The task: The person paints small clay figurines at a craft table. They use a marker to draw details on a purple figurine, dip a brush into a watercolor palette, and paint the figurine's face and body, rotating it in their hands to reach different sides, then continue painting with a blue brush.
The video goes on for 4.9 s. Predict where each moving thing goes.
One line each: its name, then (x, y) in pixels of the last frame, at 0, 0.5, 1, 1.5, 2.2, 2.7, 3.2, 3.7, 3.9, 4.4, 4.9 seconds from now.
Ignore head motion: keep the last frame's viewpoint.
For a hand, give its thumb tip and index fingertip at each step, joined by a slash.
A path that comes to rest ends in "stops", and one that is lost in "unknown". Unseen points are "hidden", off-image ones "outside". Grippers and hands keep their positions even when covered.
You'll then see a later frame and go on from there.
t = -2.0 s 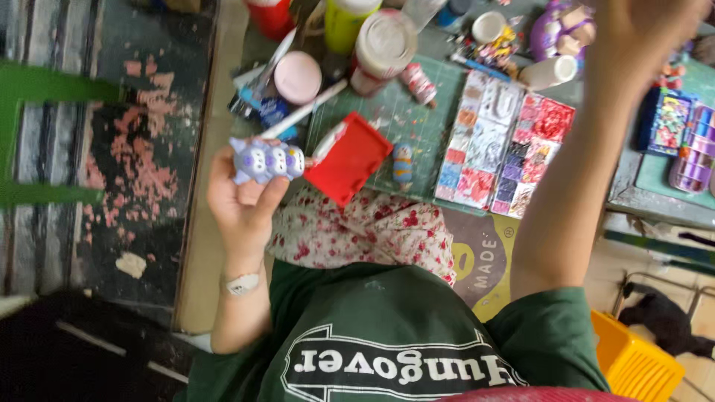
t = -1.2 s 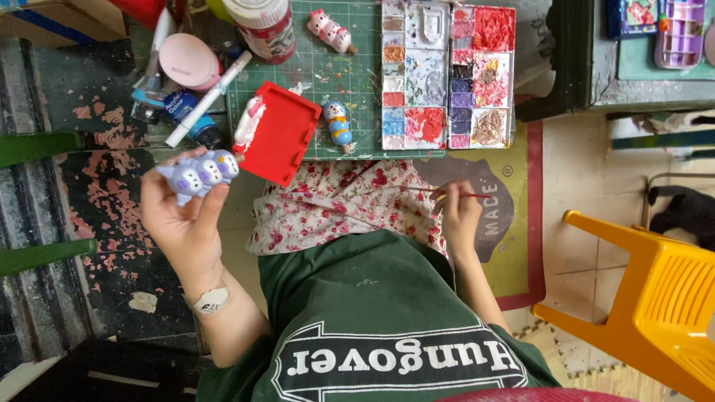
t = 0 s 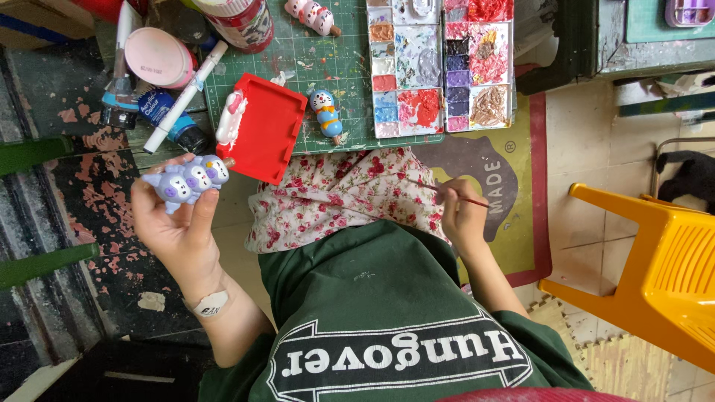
purple stacked clay figurine: (190, 180) (232, 178) (226, 181) (219, 186) (224, 183) (228, 188) (244, 155) (276, 145) (276, 148) (248, 157) (200, 179)
thin red paintbrush: (449, 193) (439, 191) (448, 181) (499, 152) (445, 188) (503, 140) (425, 186) (400, 201) (397, 209) (429, 186) (457, 172)
left hand: (216, 189)/(172, 173) (253, 191)/(213, 162) (248, 194)/(206, 166) (241, 199)/(201, 174) (247, 196)/(207, 168) (249, 200)/(212, 174) (263, 165)/(238, 145) (270, 167)/(274, 121) (268, 173)/(276, 123) (243, 184)/(244, 134) (201, 203)/(191, 156)
right hand: (445, 187)/(442, 190) (443, 182)/(439, 189) (455, 169)/(452, 178) (456, 152)/(459, 149) (433, 184)/(435, 186) (485, 132)/(481, 137) (394, 186)/(403, 179) (374, 202)/(378, 199) (368, 206)/(373, 201) (399, 188)/(405, 185) (422, 169)/(426, 168)

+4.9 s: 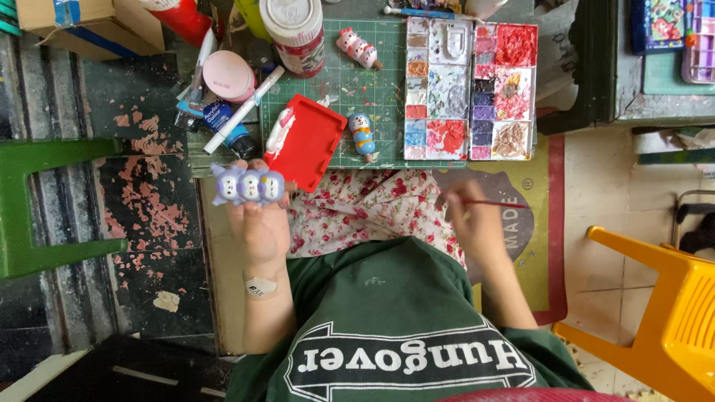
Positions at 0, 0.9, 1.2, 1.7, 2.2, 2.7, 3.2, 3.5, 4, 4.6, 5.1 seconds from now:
purple stacked clay figurine: (250, 185) (265, 194) (295, 190) (359, 203) (374, 213) (377, 216) stops
thin red paintbrush: (483, 202) (474, 91) (481, 90) (514, 210) (477, 259) (484, 264) (486, 268) (487, 269) (487, 267) stops
left hand: (250, 207)/(244, 165) (253, 217)/(269, 172) (288, 208)/(297, 171) (374, 219)/(352, 187) (393, 231)/(359, 205) (392, 234)/(362, 209) stops
right hand: (449, 196)/(453, 196) (440, 89)/(443, 91) (454, 85)/(452, 87) (461, 198)/(464, 195) (439, 253)/(438, 235) (440, 257)/(429, 243) (437, 260)/(426, 253) (437, 260)/(427, 253) (438, 259)/(427, 251) stops

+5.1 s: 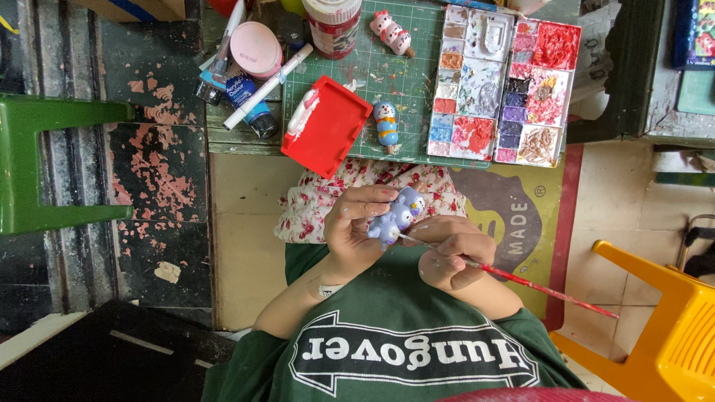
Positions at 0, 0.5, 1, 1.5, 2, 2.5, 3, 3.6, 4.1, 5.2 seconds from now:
purple stacked clay figurine: (397, 216) (397, 217) (397, 217) (396, 213) (392, 204) (393, 212) (391, 214) (286, 181) (323, 191) (380, 202)
thin red paintbrush: (507, 276) (507, 276) (508, 271) (509, 271) (546, 254) (544, 243) (535, 225) (491, 215) (532, 89) (540, 171)
left hand: (406, 233)/(382, 207) (407, 233)/(382, 208) (407, 234)/(382, 208) (407, 230)/(384, 200) (390, 224)/(392, 176) (385, 228)/(404, 199) (374, 218)/(403, 198) (271, 189)/(299, 156) (306, 195)/(333, 171) (365, 205)/(391, 193)
right hand: (460, 264)/(442, 255) (462, 265)/(442, 256) (468, 264)/(453, 246) (476, 264)/(461, 241) (513, 239)/(517, 222) (482, 225)/(502, 219) (476, 214)/(494, 211) (447, 201)/(449, 199) (483, 86)/(488, 92) (485, 152)/(490, 150)

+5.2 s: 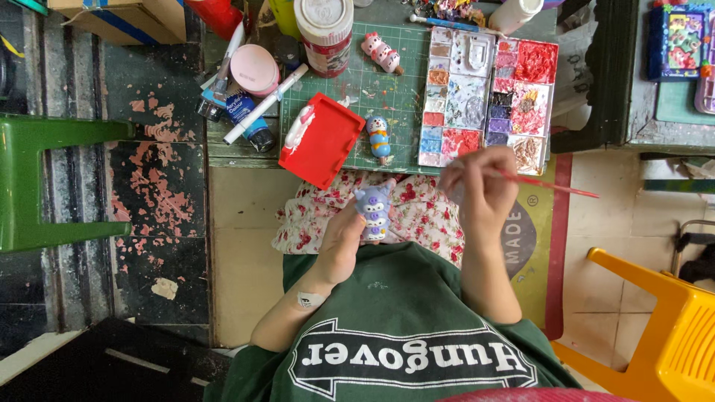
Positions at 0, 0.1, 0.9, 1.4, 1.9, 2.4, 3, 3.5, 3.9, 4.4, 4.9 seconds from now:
purple stacked clay figurine: (374, 212) (378, 215) (390, 218) (389, 221) (390, 223) stops
thin red paintbrush: (525, 180) (516, 209) (514, 259) (509, 264) (507, 268) (505, 271) (506, 275) (507, 275) (509, 278) stops
left hand: (359, 215)/(385, 204) (364, 218)/(389, 209) (391, 239)/(391, 197) (398, 244)/(385, 196) (399, 245)/(387, 198) (400, 246)/(388, 200) stops
right hand: (473, 162)/(478, 161) (483, 193)/(483, 191) (472, 249)/(472, 233) (450, 245)/(464, 233) (445, 243)/(458, 233) (442, 244)/(456, 235) (442, 247)/(458, 238) (447, 247)/(461, 237) (447, 247)/(462, 239) (448, 247)/(464, 239) (454, 247)/(465, 237)

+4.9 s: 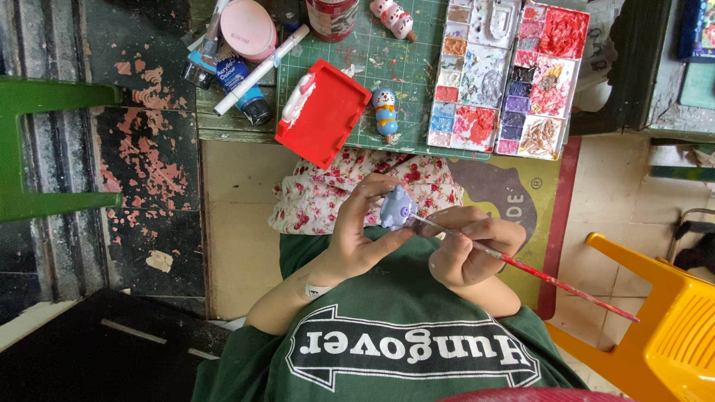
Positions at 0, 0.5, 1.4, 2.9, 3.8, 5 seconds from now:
thin red paintbrush: (524, 267) (516, 282) (516, 281) (523, 278) (537, 282) (524, 293)
left hand: (409, 233)/(395, 186) (409, 234)/(396, 185) (409, 235)/(396, 186) (412, 233)/(391, 192) (410, 236)/(392, 191) (414, 243)/(392, 201)
right hand: (462, 235)/(474, 225) (455, 244)/(476, 234) (455, 242)/(472, 232) (444, 237)/(463, 233) (473, 250)/(491, 241) (450, 243)/(463, 243)

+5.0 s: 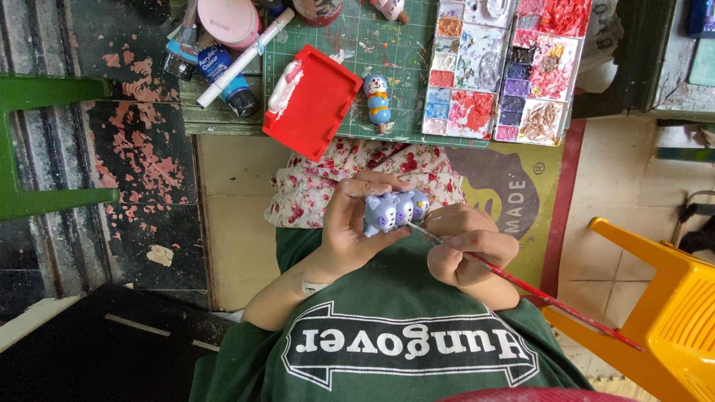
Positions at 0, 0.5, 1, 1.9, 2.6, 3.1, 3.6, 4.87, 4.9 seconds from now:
thin red paintbrush: (523, 285) (530, 281) (531, 276) (530, 278) (539, 271) (538, 279) (537, 282) (490, 261) (488, 262)
left hand: (409, 235)/(385, 192) (410, 235)/(385, 191) (409, 233)/(388, 189) (409, 233)/(388, 190) (407, 230)/(392, 187) (410, 234)/(389, 200) (412, 236)/(390, 201) (383, 227)/(400, 206) (383, 229)/(401, 205)
right hand: (446, 234)/(460, 234) (454, 234)/(473, 231) (456, 234)/(478, 229) (455, 231)/(472, 228) (473, 239)/(484, 224) (467, 237)/(479, 228) (461, 233)/(476, 229) (477, 244)/(455, 233) (474, 246)/(453, 236)

